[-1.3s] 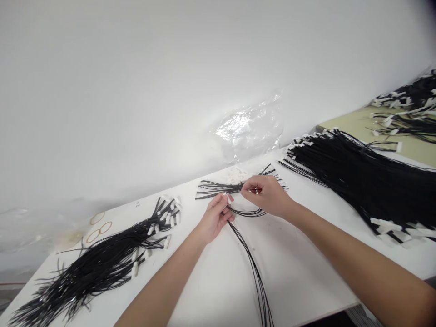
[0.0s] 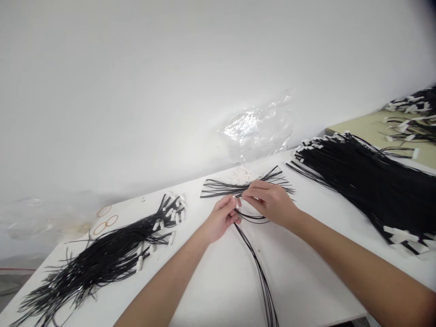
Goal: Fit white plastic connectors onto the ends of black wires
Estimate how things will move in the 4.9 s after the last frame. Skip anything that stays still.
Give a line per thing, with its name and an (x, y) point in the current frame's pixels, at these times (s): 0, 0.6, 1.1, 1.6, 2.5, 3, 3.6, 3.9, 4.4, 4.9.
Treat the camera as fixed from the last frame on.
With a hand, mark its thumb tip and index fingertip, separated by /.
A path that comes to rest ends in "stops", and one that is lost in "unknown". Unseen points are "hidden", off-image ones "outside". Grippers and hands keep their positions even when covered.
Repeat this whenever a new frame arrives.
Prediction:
black wire harness with white connector: (260, 269) (263, 267) (267, 264) (268, 263) (272, 265) (270, 265) (271, 264) (269, 266) (271, 267) (270, 272)
curved black wire harness with white connectors: (265, 220) (260, 172) (258, 169) (258, 169) (280, 187) (284, 195) (280, 225) (284, 226) (288, 228) (301, 241)
left hand: (236, 199)/(237, 207) (229, 192)/(233, 197) (228, 192)/(232, 197) (228, 192)/(233, 198) (237, 199)/(239, 204) (235, 197)/(239, 200) (239, 219)/(243, 202) (238, 216)/(242, 203) (240, 216)/(248, 206) (244, 217)/(254, 207)
right hand: (250, 196)/(246, 200) (248, 199)/(243, 204) (243, 208)/(242, 218) (242, 206)/(241, 215) (240, 209)/(236, 199) (240, 206)/(241, 197) (245, 203)/(251, 201) (245, 199)/(251, 200) (250, 197)/(249, 194) (250, 197)/(249, 194)

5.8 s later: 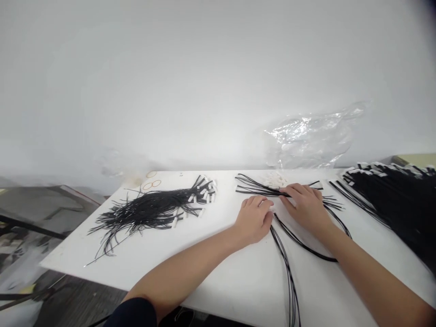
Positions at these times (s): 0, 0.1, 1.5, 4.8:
large bundle of black wires with white connectors: (153, 207) (153, 207) (136, 176) (71, 140)
left hand: (268, 214)/(276, 205) (259, 213)/(268, 198) (147, 163)/(144, 152) (111, 137)/(113, 122)
right hand: (285, 196)/(283, 192) (283, 198)/(281, 195) (287, 200)/(283, 203) (285, 205)/(282, 206)

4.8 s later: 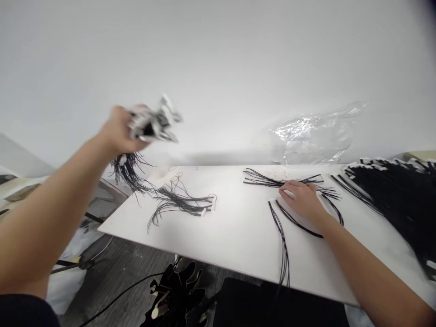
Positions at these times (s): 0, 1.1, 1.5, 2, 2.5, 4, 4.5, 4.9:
large bundle of black wires with white connectors: (135, 136) (183, 203) stops
black wire harness with white connector: hidden (151, 237) (151, 237) (151, 237) (151, 237) hidden (107, 177) (105, 153)
left hand: (156, 134)/(156, 124) (202, 203)/(206, 197) (210, 192)/(209, 193) (200, 179)/(200, 179) (183, 164)/(182, 166) unknown

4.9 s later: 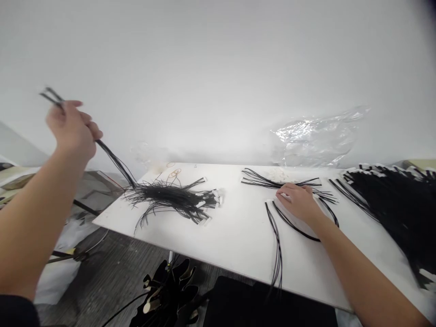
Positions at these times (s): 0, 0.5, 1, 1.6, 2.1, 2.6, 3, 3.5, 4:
black wire harness with white connector: (102, 145) (151, 185) hidden hidden hidden hidden hidden hidden hidden
black wire harness with white connector: hidden hidden hidden hidden hidden hidden (136, 201) (147, 201) (145, 198)
left hand: (67, 103)/(80, 105) (175, 175)/(179, 167) (190, 216)/(197, 207) (148, 182)/(153, 178) (144, 195)/(151, 191) unknown

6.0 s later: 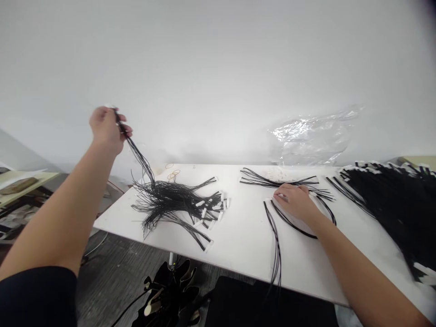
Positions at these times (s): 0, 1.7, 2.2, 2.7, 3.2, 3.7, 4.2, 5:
black wire harness with white connector: (277, 241) (277, 241) (277, 241) (277, 241) (277, 241) (277, 241) (277, 241) (307, 251)
large bundle of black wires with white connectors: (178, 199) (178, 199) (178, 199) (178, 199) (178, 199) (178, 196) (181, 196) (196, 191)
black wire harness with white connector: hidden hidden hidden (275, 177) (277, 176) (275, 176) (283, 168) (329, 143)
black wire harness with white connector: (135, 150) (120, 145) (151, 166) (186, 189) hidden hidden hidden hidden
left hand: (95, 108)/(96, 107) (93, 133)/(92, 133) unknown
right hand: (279, 195)/(278, 200) (279, 192)/(278, 199) (287, 187)/(285, 191) (316, 180)/(314, 169) (316, 177)/(317, 176) (314, 173)/(317, 172) (326, 166)/(329, 166) (355, 160)/(354, 160)

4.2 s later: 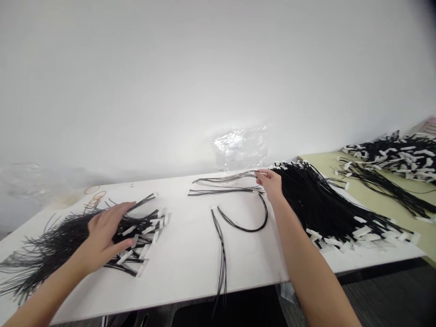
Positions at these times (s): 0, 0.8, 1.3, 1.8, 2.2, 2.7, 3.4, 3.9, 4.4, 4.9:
black wire harness with white connector: (223, 252) (248, 252) (250, 251) (251, 251) (252, 251) (239, 240) stops
large bundle of black wires with white connectors: (85, 241) (96, 234) stops
black wire harness with white connector: (226, 177) (255, 153) (280, 140) (272, 138) (247, 156) (245, 157) (249, 157) (259, 142) (255, 128) (252, 142)
left hand: (134, 235)/(137, 205) (222, 221)/(225, 222) (220, 217)/(223, 217) (220, 217)/(225, 215) (217, 217)/(226, 214) (216, 173)/(214, 168) (220, 174)/(221, 174) (234, 148)/(229, 152) (230, 121)/(226, 125) (229, 128)/(225, 129)
right hand: (255, 172)/(258, 171) (272, 165)/(271, 165) (287, 168)/(286, 167) (278, 166)/(275, 168) (267, 170)/(265, 170) (264, 169)/(261, 168) (268, 166)/(266, 167) (273, 167)/(272, 166) (287, 162)/(289, 156) (263, 165)/(257, 165)

